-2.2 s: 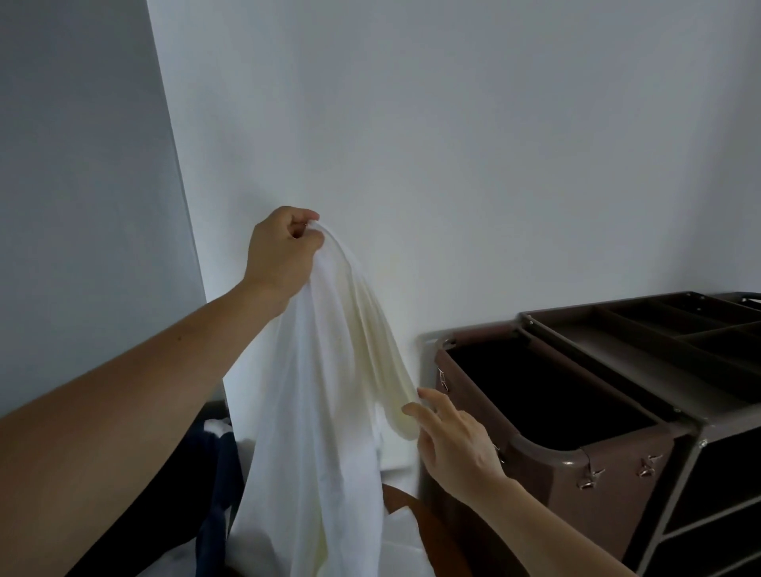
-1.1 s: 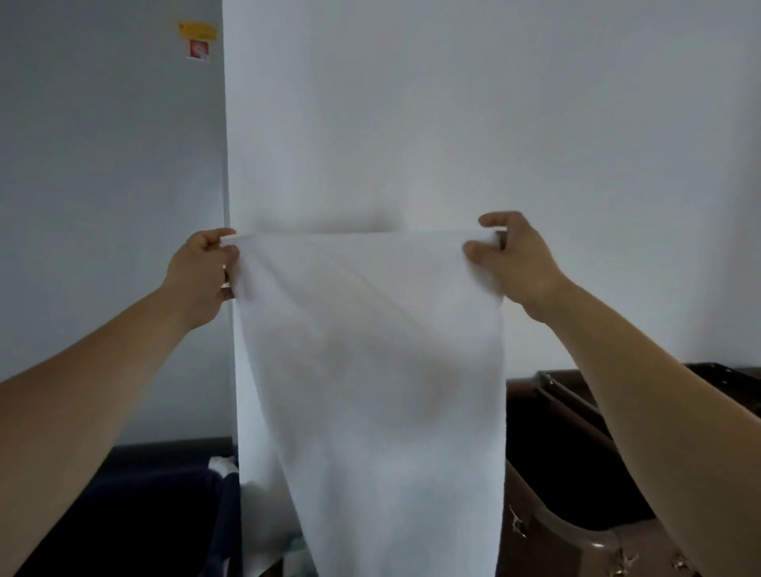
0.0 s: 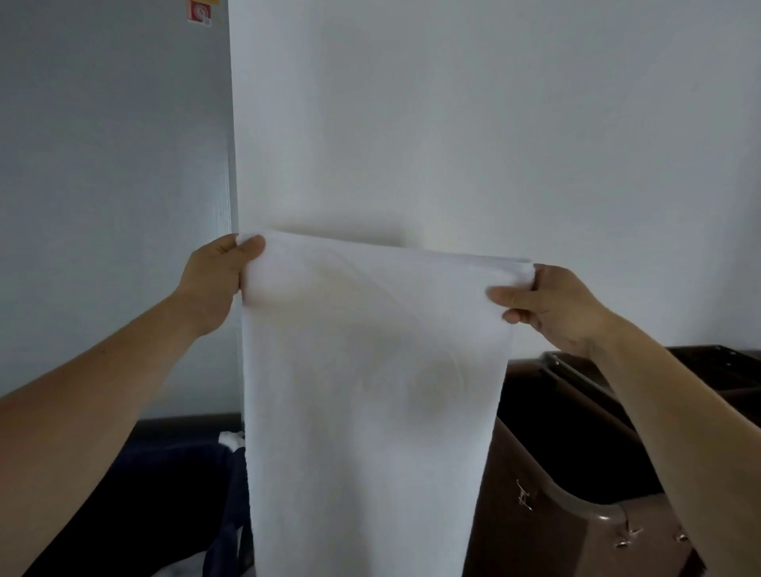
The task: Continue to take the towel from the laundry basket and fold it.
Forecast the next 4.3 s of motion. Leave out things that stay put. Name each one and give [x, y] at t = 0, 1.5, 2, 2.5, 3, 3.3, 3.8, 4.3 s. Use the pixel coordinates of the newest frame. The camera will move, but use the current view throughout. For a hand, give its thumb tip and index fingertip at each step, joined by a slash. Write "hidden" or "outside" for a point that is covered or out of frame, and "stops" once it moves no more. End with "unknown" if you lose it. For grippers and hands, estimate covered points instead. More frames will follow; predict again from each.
white towel: [375, 399] [394, 515] outside outside outside outside outside outside
left hand: [259, 240]/[269, 244] [228, 342]/[234, 344] outside outside outside outside outside outside
right hand: [490, 292]/[485, 282] [520, 376]/[523, 376] outside outside outside outside outside/[325, 575] outside

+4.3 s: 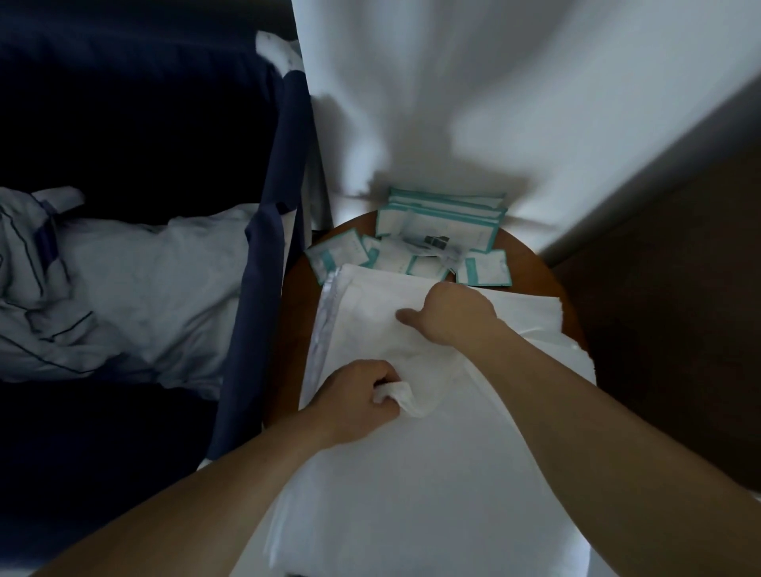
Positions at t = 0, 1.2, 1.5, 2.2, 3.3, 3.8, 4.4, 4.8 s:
white towel: [434, 452] [448, 450] [439, 440] [442, 440] [446, 433] [469, 437] [508, 301] [440, 402]
left hand: [397, 399]/[395, 393] [422, 410]/[418, 399] [361, 316]/[357, 313] [352, 288]/[353, 298] [329, 493]/[294, 490] [347, 426]/[352, 402] [303, 327]/[323, 304] [316, 458]/[298, 446]
right hand: [397, 311]/[433, 321] [363, 280]/[366, 259] [433, 274]/[441, 271] [608, 370]/[609, 372] [540, 549]/[563, 569] [620, 520]/[601, 491] [741, 398]/[708, 358] [557, 501]/[564, 503]

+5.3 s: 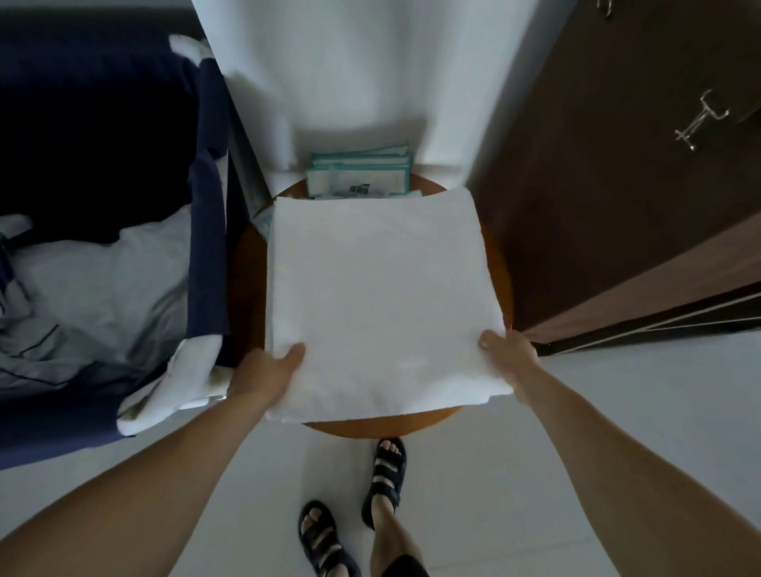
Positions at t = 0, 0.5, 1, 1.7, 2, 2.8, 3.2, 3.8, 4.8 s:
white towel: [119, 292] [119, 292] [119, 292] [119, 292] [119, 292] [119, 292] [66, 216] hidden [373, 140]
left hand: [301, 342]/[276, 360] [274, 347]/[261, 359] [348, 348]/[327, 308] [231, 223]/[198, 182] [26, 221]/outside [95, 281]/[86, 266] [58, 247]/[45, 188] unknown
right hand: [485, 336]/[490, 340] [482, 352]/[490, 348] [429, 332]/[447, 295] [328, 225]/[344, 182] [129, 201]/[134, 145] [161, 311]/[160, 292] [74, 197]/[64, 188] unknown

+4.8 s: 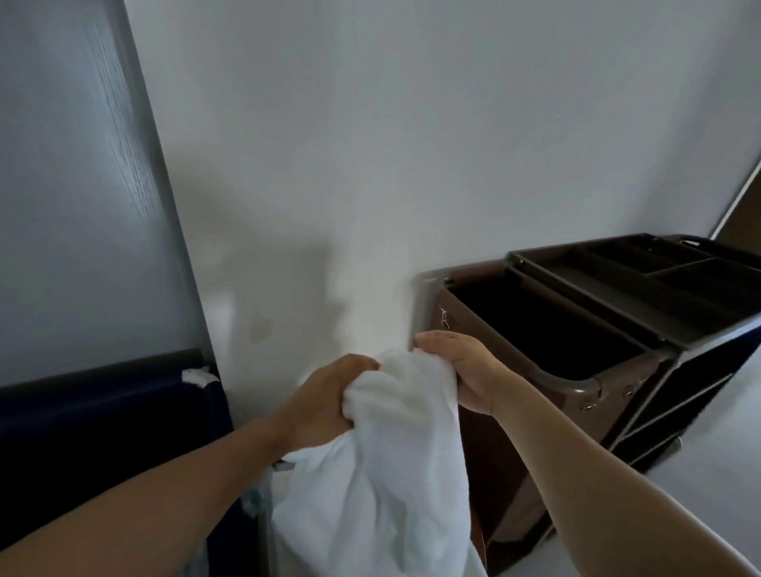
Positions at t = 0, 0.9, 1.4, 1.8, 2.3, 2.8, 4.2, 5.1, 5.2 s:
white towel: [386, 464] [423, 453] [419, 392] [455, 471] [404, 417] [453, 464] [427, 484] [408, 554] [410, 555]
left hand: [369, 409]/[382, 374] [371, 398]/[352, 327] [353, 255]/[336, 247] [403, 428]/[383, 334] [364, 295]/[366, 287] [434, 378]/[433, 362] [384, 326]/[387, 338] [427, 446]/[430, 456] [430, 449]/[434, 461]
right hand: [414, 347]/[406, 348] [390, 390]/[376, 348] [424, 374]/[419, 344] [409, 366]/[420, 349] [459, 354]/[459, 342] [435, 353]/[432, 326] [425, 354]/[429, 355] [489, 559]/[498, 563] [488, 569]/[497, 576]

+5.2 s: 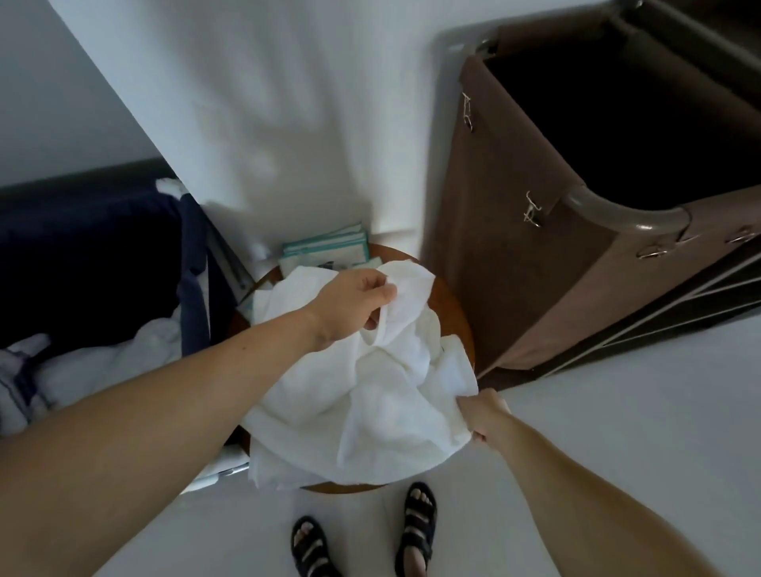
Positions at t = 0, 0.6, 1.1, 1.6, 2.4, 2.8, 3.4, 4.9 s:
white towel: [369, 383] [350, 356] [301, 372] [314, 341] [298, 336] [279, 345] [229, 272] [255, 170]
left hand: [393, 289]/[392, 303] [378, 229]/[370, 250] [338, 189]/[355, 214] [297, 168]/[305, 172] [234, 126]/[265, 141] [239, 61]/[266, 96] outside [143, 112]/[117, 126]
right hand: [459, 403]/[469, 408] [444, 262]/[439, 256] [309, 208]/[301, 228] [317, 132]/[361, 185] [270, 94]/[278, 129] [215, 42]/[245, 47] outside unknown

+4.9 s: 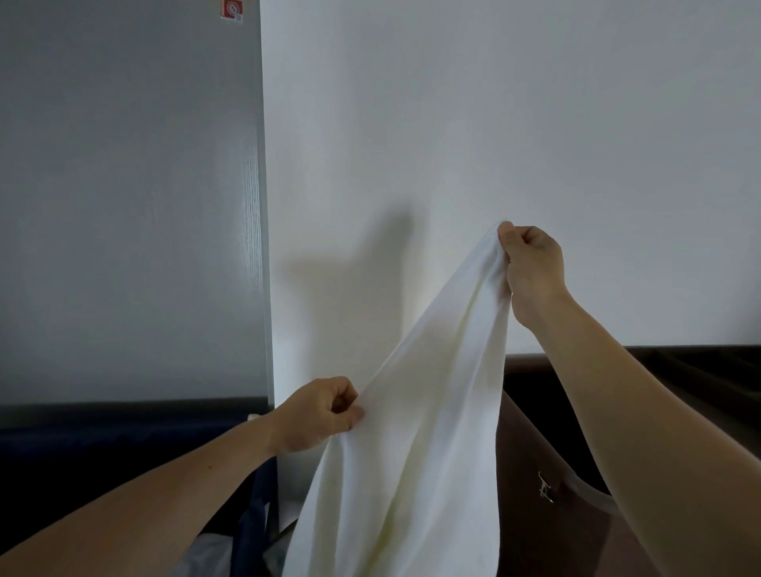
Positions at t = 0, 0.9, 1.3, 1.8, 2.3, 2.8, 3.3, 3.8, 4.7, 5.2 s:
white towel: [416, 446] [417, 449] [398, 454] [429, 449] [431, 442] [455, 458] [424, 443] [426, 433] [426, 471] [418, 460]
left hand: [364, 411]/[353, 416] [334, 402]/[326, 411] [422, 322]/[416, 333] [381, 368]/[370, 379] [359, 391]/[376, 353] [319, 444]/[322, 437] [293, 333]/[287, 336] [289, 292]/[293, 296] [424, 312]/[446, 329] [422, 307]/[425, 293]
right hand: [504, 223]/[504, 244] [549, 255]/[546, 281] [421, 320]/[420, 334] [461, 278]/[470, 297] [513, 276]/[521, 290] [532, 279]/[549, 293] [541, 287]/[561, 310] [554, 288]/[576, 304] [434, 305]/[432, 322] [449, 304]/[426, 309]

